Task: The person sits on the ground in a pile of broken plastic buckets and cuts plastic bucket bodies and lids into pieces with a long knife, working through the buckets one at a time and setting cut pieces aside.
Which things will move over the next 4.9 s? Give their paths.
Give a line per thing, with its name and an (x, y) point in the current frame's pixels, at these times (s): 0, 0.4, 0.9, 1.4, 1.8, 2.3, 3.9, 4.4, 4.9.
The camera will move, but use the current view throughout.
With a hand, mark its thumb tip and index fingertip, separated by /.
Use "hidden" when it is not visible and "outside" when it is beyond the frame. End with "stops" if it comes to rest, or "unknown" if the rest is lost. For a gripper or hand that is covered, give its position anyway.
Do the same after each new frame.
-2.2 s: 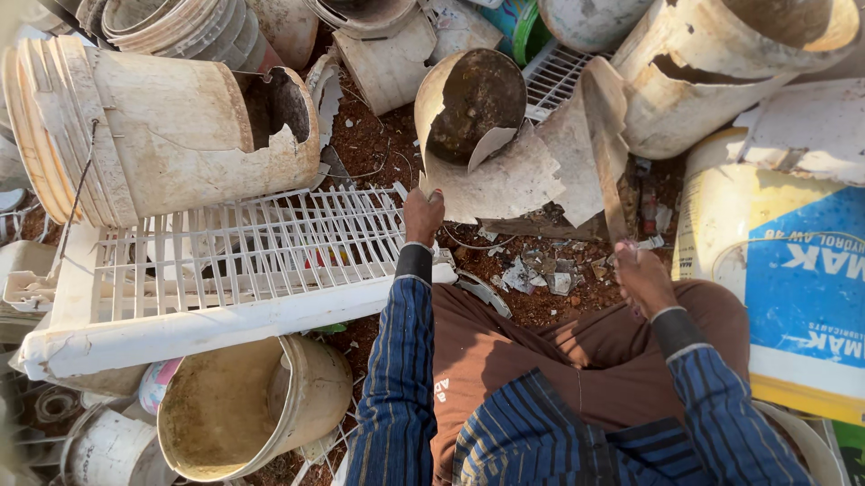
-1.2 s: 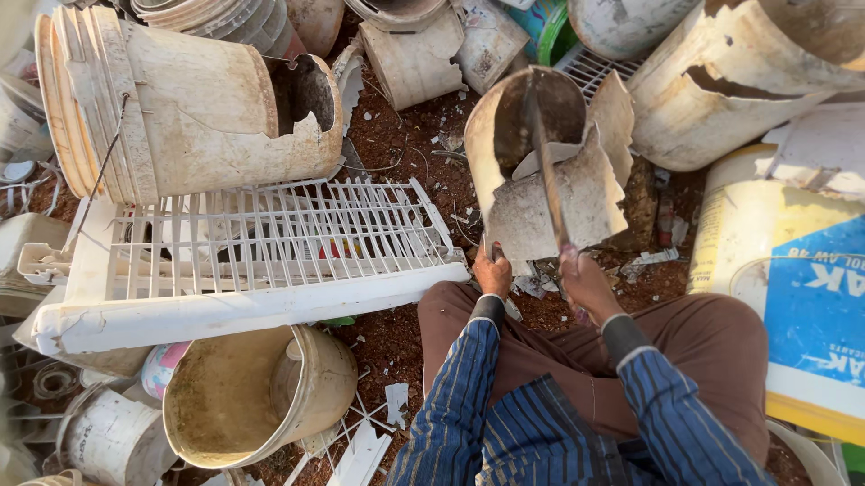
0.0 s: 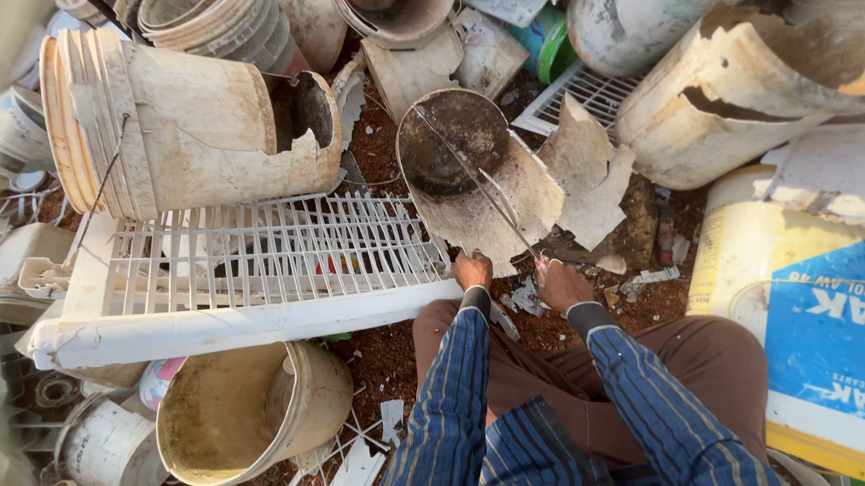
long knife: (484, 189) (553, 223) (726, 227) (625, 223) (587, 214) (545, 203) (561, 189) (726, 91) (565, 179)
broken white bucket body: (476, 175) (488, 172) (483, 155) (499, 175) (499, 154) (486, 197) (502, 206) (498, 232) (495, 232)
left hand: (471, 234)/(462, 238) (427, 230)/(425, 217) (368, 130)/(376, 120) (455, 224)/(476, 193) (473, 210)/(485, 184) (472, 249)/(480, 224) (511, 238)/(490, 193) (506, 257)/(506, 209) (500, 250)/(515, 213)
right hand: (536, 266)/(546, 281) (579, 261)/(587, 284) (781, 348)/(791, 361) (643, 366)/(637, 370) (743, 239)/(727, 223) (569, 269)/(580, 280) (626, 246)/(636, 253) (693, 185)/(688, 198) (612, 251)/(633, 258)

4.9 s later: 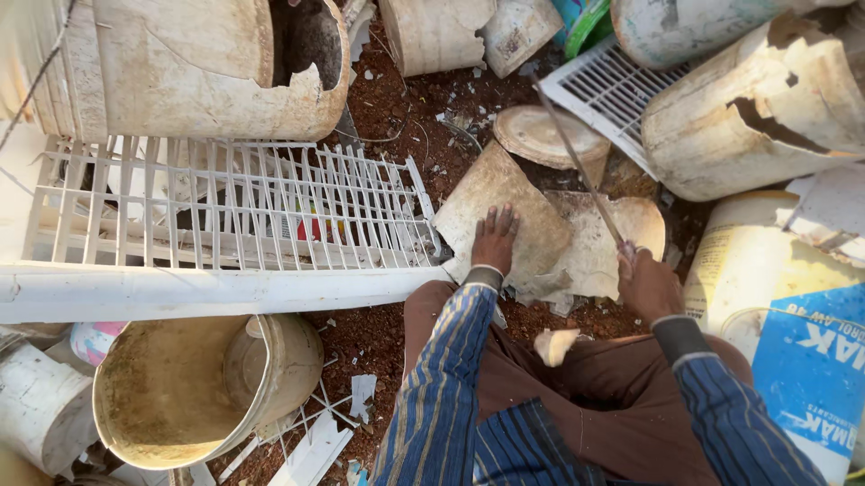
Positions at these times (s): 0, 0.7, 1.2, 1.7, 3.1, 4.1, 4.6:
long knife: (584, 173) (634, 254) (612, 274) (721, 311) (535, 189) (500, 224) (708, 229)
broken white bucket body: (500, 216) (514, 235) (512, 233) (502, 252) (514, 188) (498, 197) (543, 261)
curved white plastic shard: (608, 243) (608, 243) (608, 243) (608, 243) (608, 243) (608, 243) (630, 224)
left hand: (502, 236)/(525, 201) (548, 272)/(513, 196) (541, 256)/(522, 182) (533, 271)/(520, 209) (483, 186)/(467, 190) (469, 213)/(453, 228) (507, 252)/(501, 243)
right hand: (618, 257)/(635, 266) (627, 373)/(615, 384) (611, 384)/(602, 397) (719, 413)/(715, 426) (564, 320)/(572, 318) (534, 313)/(544, 319) (656, 376)/(649, 383)

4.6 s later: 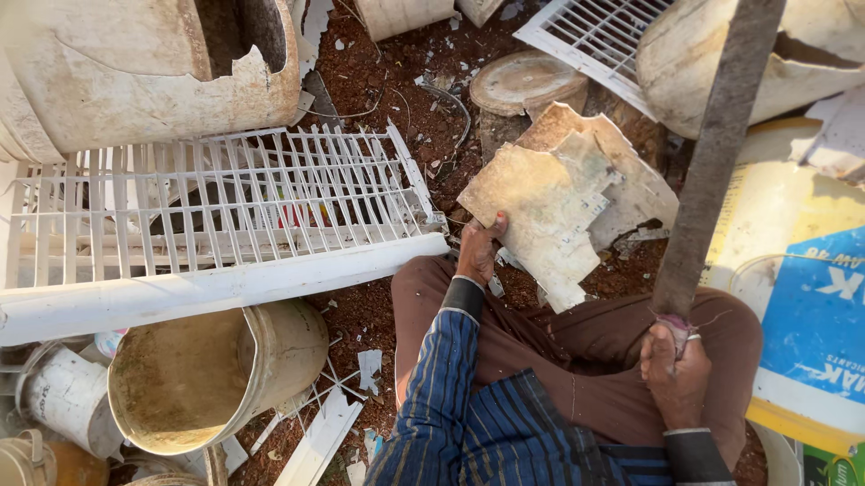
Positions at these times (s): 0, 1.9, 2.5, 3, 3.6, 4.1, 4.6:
long knife: (714, 162) hidden (723, 174) (699, 195) (665, 186) (612, 118) (571, 137)
round bucket base: (527, 84) (527, 84) (525, 76) (528, 83) (505, 60) (553, 82) (576, 72)
left hand: (499, 211)/(493, 201) (387, 129)/(383, 115) (537, 136)/(542, 74) (514, 103)/(498, 102) (486, 85)/(468, 72) (509, 91)/(511, 86) (526, 112)/(522, 107)

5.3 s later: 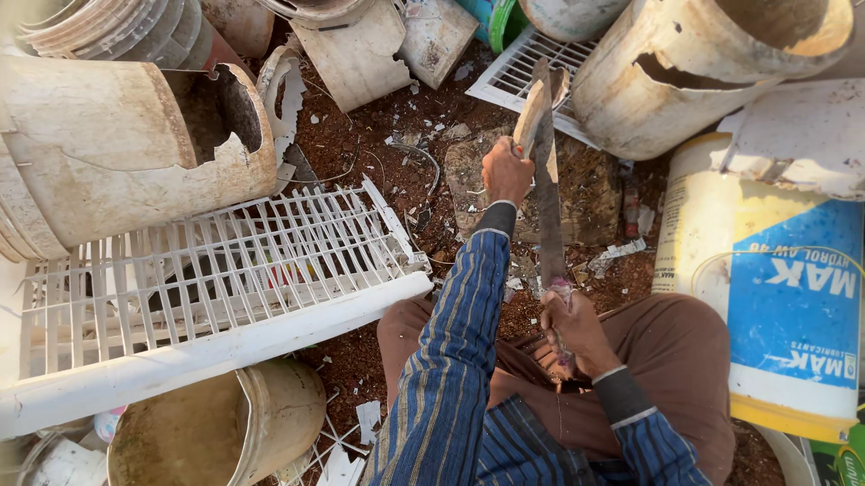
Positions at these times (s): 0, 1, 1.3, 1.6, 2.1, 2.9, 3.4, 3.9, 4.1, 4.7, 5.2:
long knife: (547, 182) (544, 183) (547, 210) (637, 151) (627, 172) (557, 194) (546, 201) (506, 191) (500, 202) (498, 229) (517, 252)
round bucket base: (538, 119) (499, 107) (500, 155) (504, 164) (491, 177) hidden hidden hidden hidden hidden hidden
large cracked bucket with wire handle: (128, 151) (128, 151) (128, 151) (128, 151) (128, 151) (128, 151) (78, 145) (99, 159) (185, 164) (385, 166) (388, 179)
small white bucket with ribbed rim: hidden hidden hidden hidden hidden hidden hidden (54, 184) (166, 182) (405, 179) (429, 214)
left hand: (516, 150)/(514, 148) (485, 126)/(486, 122) (478, 164)/(478, 163) (475, 169)/(477, 164) (454, 174)/(453, 178) (31, 262)/outside outside (176, 174)/(178, 184) (286, 194)/(275, 191) (424, 251)/(423, 236) (395, 254)/(385, 230)
right hand: (548, 301)/(548, 314) (588, 283)/(592, 291) (572, 315)/(580, 330) (598, 307)/(601, 306) (597, 326)/(595, 331) (563, 309)/(563, 320) (554, 299)/(554, 309) (541, 297)/(542, 309) (539, 313)/(543, 325) (524, 315)/(532, 322) (537, 316)/(545, 330)

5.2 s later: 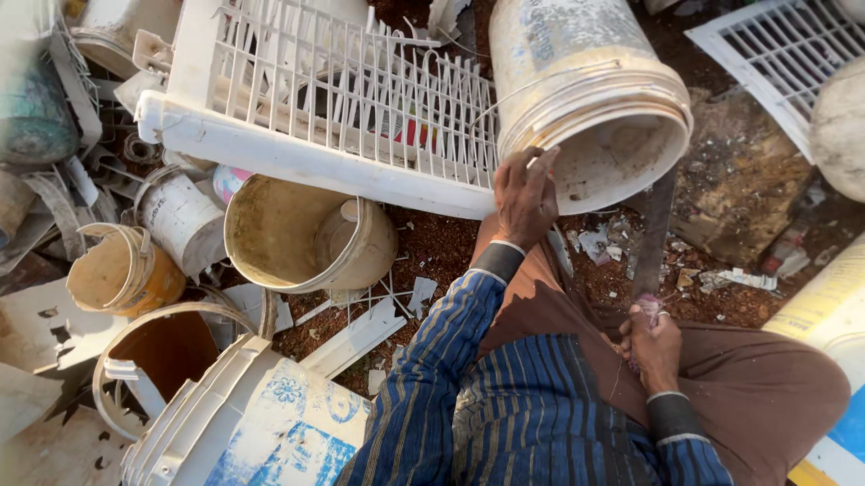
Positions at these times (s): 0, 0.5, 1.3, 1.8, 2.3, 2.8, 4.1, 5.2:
long knife: (655, 236) (697, 158) (697, 158) (697, 158) (697, 158) hidden (819, 225) (684, 253)
large cracked bucket with wire handle: (588, 94) (577, 110) (549, 78) (590, 98) outside stops
small white bucket with ribbed rim: (608, 151) (607, 160) (645, 187) (848, 333) (835, 325) (675, 140) (732, 47) (728, 52)
left hand: (546, 175)/(556, 146) (643, 100)/(636, 67) (650, 55)/(637, 47) (561, 93)/(586, 37) outside (601, 152)/(581, 103) (652, 40)/outside (696, 60)/(644, 15)
right hand: (635, 306)/(633, 322) (696, 116)/(646, 117) (699, 180)/(686, 172) outside outside/(824, 368) (633, 231)/(637, 211) (683, 376)/(677, 363) (664, 336)/(646, 355)

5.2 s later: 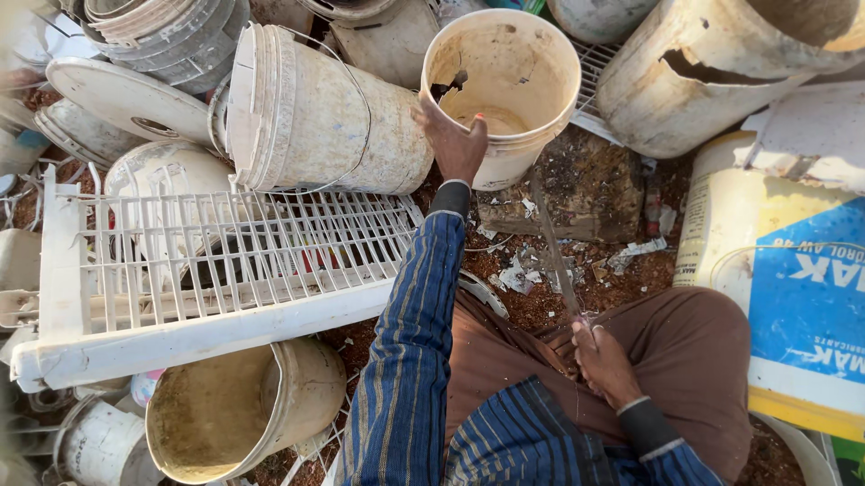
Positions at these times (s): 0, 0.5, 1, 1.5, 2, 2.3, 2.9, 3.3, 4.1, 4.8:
long knife: (556, 250) (676, 278) (566, 220) (556, 219) (543, 229) (599, 207) (757, 158) (569, 246) (554, 225) (632, 178)
small white bucket with ribbed rim: (499, 97) (542, 99) (507, 91) (513, 88) (510, 92) (507, 88) (484, 91) (485, 85) (489, 80) (495, 84)
left hand: (481, 110)/(428, 96) (481, 49)/(492, 12) (588, 70)/(607, 40) (474, 133)/(451, 83) (466, 126)/(447, 81) (470, 104)/(447, 80) (426, 86)/(417, 111) (435, 76)/(429, 107) (489, 112)/(482, 91) (417, 77)/(408, 60)
right hand: (577, 325)/(576, 348) (696, 422)/(698, 443) (594, 308)/(605, 322) (576, 306)/(586, 322) (569, 310)/(573, 327) (617, 331)/(616, 351) (658, 350)/(635, 341) (583, 322)/(590, 341) (561, 292)/(562, 309) (618, 333)/(612, 351)

